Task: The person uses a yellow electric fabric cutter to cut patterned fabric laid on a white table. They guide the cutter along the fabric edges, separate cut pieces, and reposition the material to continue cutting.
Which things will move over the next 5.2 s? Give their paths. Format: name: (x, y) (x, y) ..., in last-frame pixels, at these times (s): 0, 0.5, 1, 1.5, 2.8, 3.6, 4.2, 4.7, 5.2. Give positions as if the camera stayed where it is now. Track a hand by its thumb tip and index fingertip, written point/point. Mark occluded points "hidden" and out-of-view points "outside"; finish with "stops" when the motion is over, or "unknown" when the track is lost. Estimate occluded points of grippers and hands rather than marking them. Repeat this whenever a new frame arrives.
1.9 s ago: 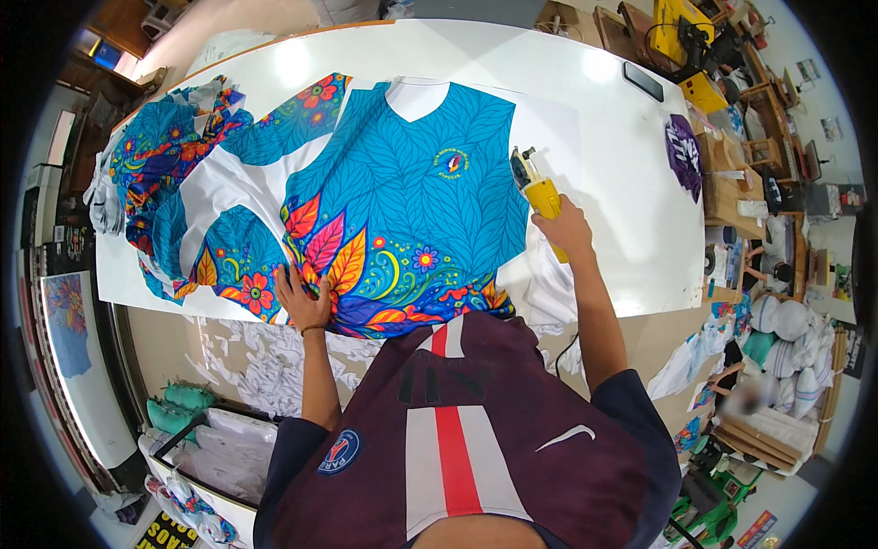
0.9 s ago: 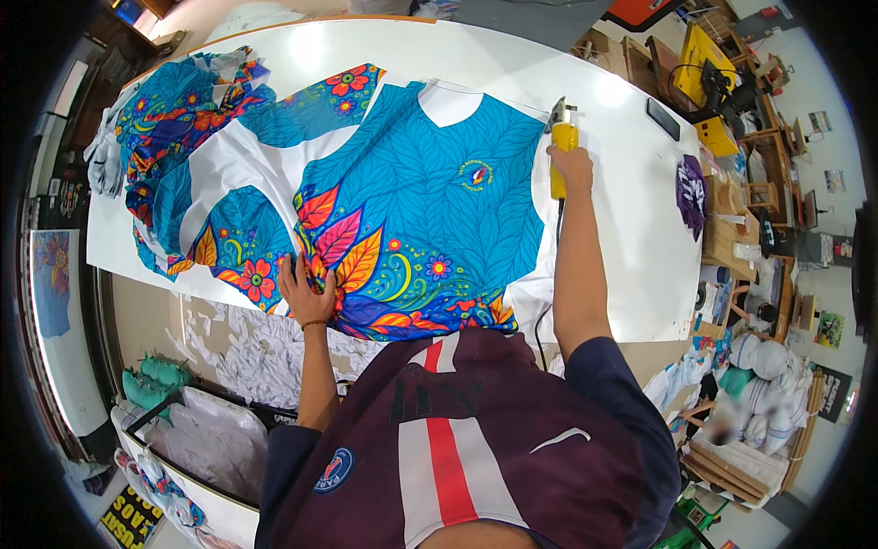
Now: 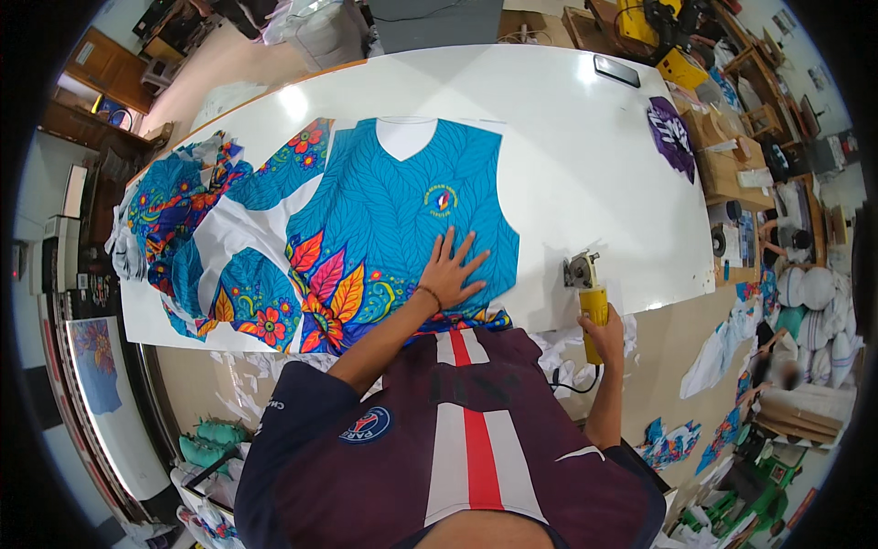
yellow electric fabric cutter: (591, 299) (582, 272) (571, 207) (560, 196) (503, 139) (489, 130) (486, 136) (484, 144) (481, 151)
teal floral printed fabric: (391, 231) (396, 250) (399, 249) (399, 250) (387, 255) stops
left hand: (482, 285)/(486, 252) (462, 310)/(466, 289) (381, 290)/(380, 283) (326, 322)/(323, 318) (337, 394)/(334, 392) (369, 409)/(365, 409) (373, 403)/(369, 403) (377, 396)/(374, 396) (352, 394)/(350, 394)
right hand: (582, 318)/(594, 309) (580, 297)/(599, 278) (578, 233)/(591, 212) (569, 218)/(578, 194) (528, 148)/(514, 127) (513, 126)/(490, 116) (511, 131)/(490, 122) (509, 141)/(490, 130) (508, 151)/(486, 137)

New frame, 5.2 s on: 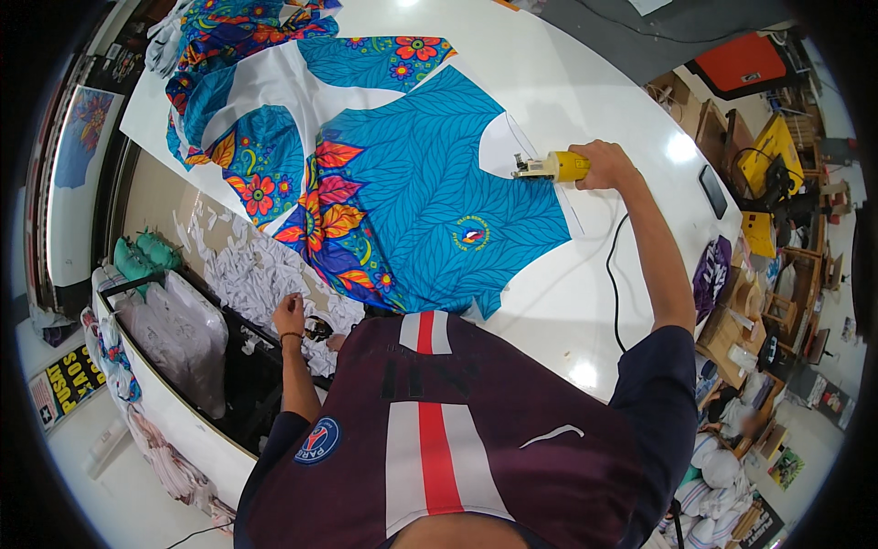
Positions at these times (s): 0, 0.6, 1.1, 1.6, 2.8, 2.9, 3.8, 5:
yellow electric fabric cutter: (560, 166) (543, 168) (530, 165) (523, 164) (547, 233) (547, 231) (544, 211) (521, 186)
teal floral printed fabric: (412, 198) (408, 198) (401, 195) (404, 191) (385, 182) (384, 180) (391, 182) (394, 182)
left hand: (298, 295)/(296, 293) (299, 238)/(299, 233) (428, 232)/(427, 223) (505, 261)/(501, 251) (429, 243)/(425, 235) (445, 251)/(444, 241) (447, 259)/(444, 255) (451, 266)/(449, 257)
right hand: (583, 186)/(574, 158) (564, 193)/(558, 157) (548, 191)/(549, 161) (537, 192)/(540, 156) (541, 257)/(559, 245) (538, 251)/(554, 245) (541, 237)/(561, 217) (510, 208)/(534, 201)

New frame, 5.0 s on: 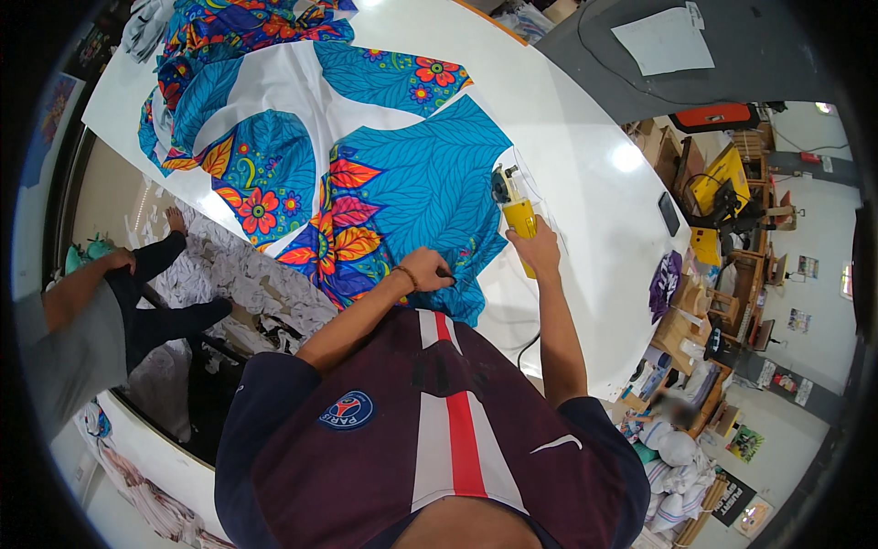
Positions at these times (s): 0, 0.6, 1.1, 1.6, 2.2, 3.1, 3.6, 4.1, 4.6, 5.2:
yellow electric fabric cutter: (517, 213) (518, 198) (523, 228) (520, 221) (518, 202) (539, 181) (550, 274) (538, 211) (535, 195) (522, 169)
left hand: (452, 285)/(446, 276) (455, 284)/(451, 278) (454, 280)/(453, 279) (455, 282)/(452, 280) (456, 284)/(452, 281) (449, 293)/(448, 285) (436, 259)/(435, 254) (425, 246)/(423, 238) stops
right hand: (509, 233)/(527, 226) (503, 214)/(522, 211) (513, 244)/(529, 237) (508, 238)/(525, 232) (503, 216)/(520, 214) (525, 180)/(529, 185) (538, 281)/(546, 279) (535, 236)/(553, 217) (535, 221)/(550, 195) (525, 193)/(538, 170)

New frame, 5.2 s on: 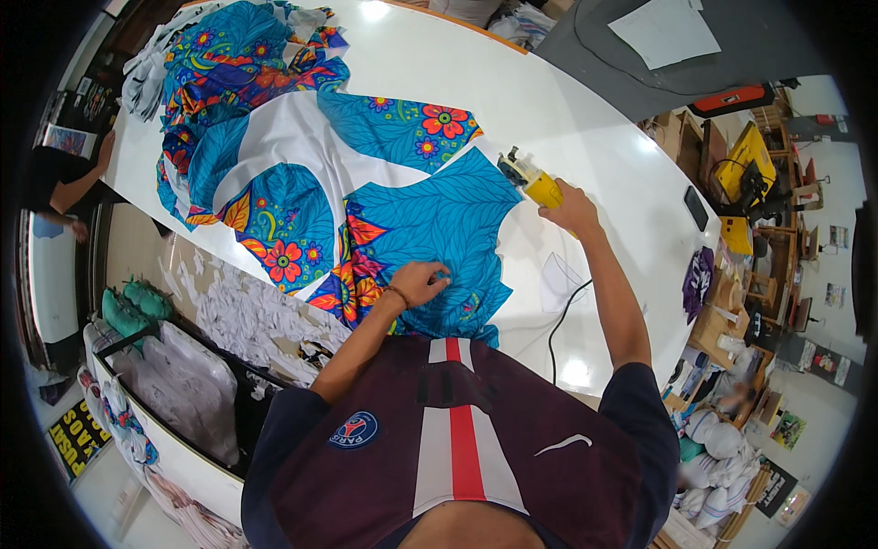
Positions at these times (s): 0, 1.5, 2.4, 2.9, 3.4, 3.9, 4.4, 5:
yellow electric fabric cutter: (538, 187) (613, 260) (614, 276) (614, 276) (638, 293) (650, 341) stops
teal floral printed fabric: (405, 240) (408, 227) (398, 228) (398, 228) (407, 244) (484, 259) (470, 252) (514, 248)
left hand: (447, 282)/(445, 273) (434, 258)/(416, 258) (502, 287)/(510, 282) (298, 264)/(288, 251) (434, 306)/(444, 296) (577, 314)/(586, 289) (423, 306)/(429, 293) (401, 246)/(418, 226)
right hand: (542, 213)/(554, 186) (604, 274)/(608, 274) (634, 303)/(644, 296) (624, 320)/(635, 322) (621, 299)/(634, 302) (559, 324)/(559, 320) (497, 302)/(498, 298) (627, 289)/(636, 289)

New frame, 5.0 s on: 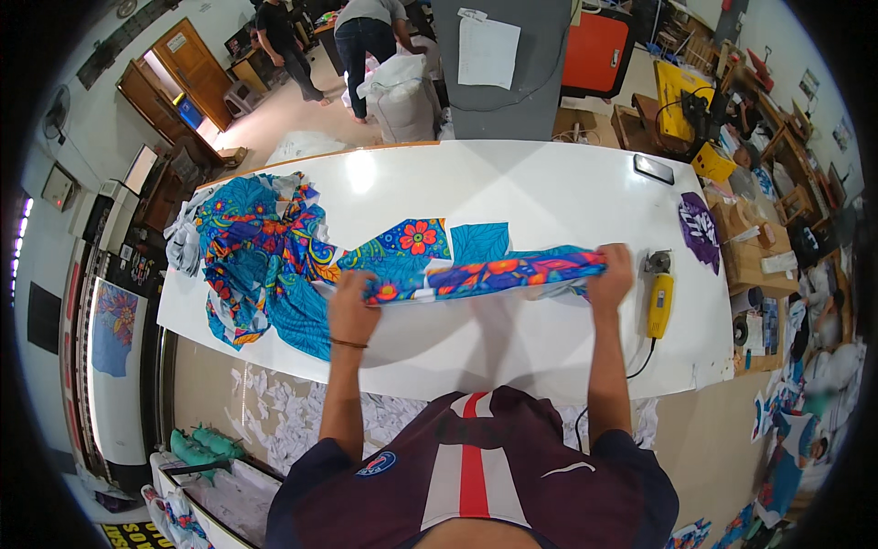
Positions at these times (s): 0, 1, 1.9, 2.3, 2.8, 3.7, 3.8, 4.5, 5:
yellow electric fabric cutter: (660, 299) (660, 299) (662, 286) (662, 282) (656, 300) (591, 360) (592, 361) (551, 421) (535, 435)
teal floral printed fabric: (453, 272) (446, 167) (461, 244) (462, 244) (464, 248) (477, 277) (477, 278) (464, 291) (462, 297)
left hand: (368, 302)/(370, 279) (176, 195)/(169, 175) (328, 373)/(327, 364) (368, 350)/(367, 342) (403, 339)/(395, 320) (414, 380)/(375, 342) (415, 382)/(376, 344) (415, 371)/(387, 335) (414, 357)/(397, 321)
right hand: (591, 262)/(596, 254) (724, 143)/(710, 116) (647, 272)/(648, 256) (657, 282)/(674, 287) (651, 301)/(655, 310) (576, 374)/(587, 366) (577, 378)/(588, 371) (536, 444)/(559, 425) (524, 454)/(548, 432)

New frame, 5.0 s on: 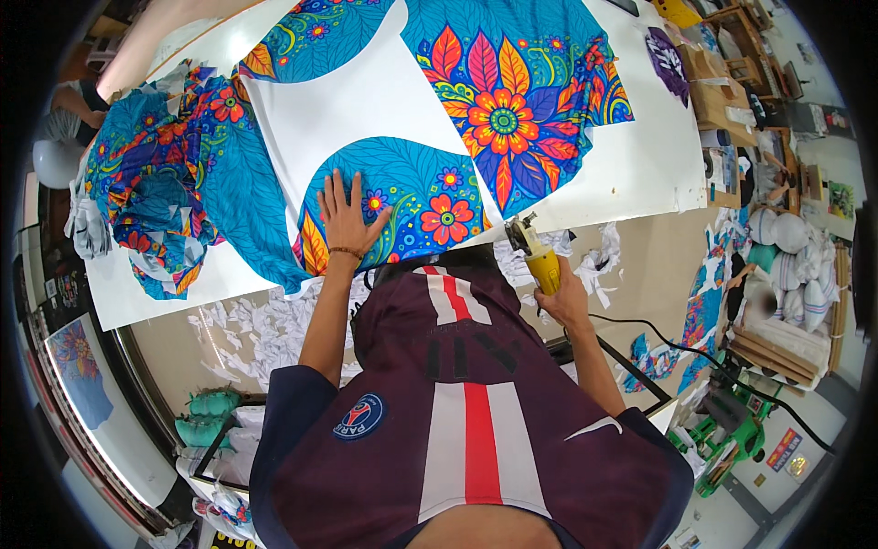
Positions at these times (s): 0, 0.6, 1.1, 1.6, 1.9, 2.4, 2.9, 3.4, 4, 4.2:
yellow electric fabric cutter: (540, 265) (538, 249) (518, 208) (487, 140) (463, 95) (428, 42) (466, 73) (524, 87) (570, 122) (544, 144)
teal floral printed fabric: (432, 124) (431, 126) (425, 122) (418, 118) (405, 114) (395, 106) (372, 116) (361, 83) (385, 115) (388, 117)
right hand: (537, 289)/(555, 260) (531, 267)/(551, 246) (515, 229)/(535, 208) (486, 163)/(511, 130) (464, 122)/(490, 95) (432, 64)/(458, 46) (471, 87)/(475, 85) (519, 100)/(523, 95) (564, 137)/(566, 132) (538, 160)/(543, 152)

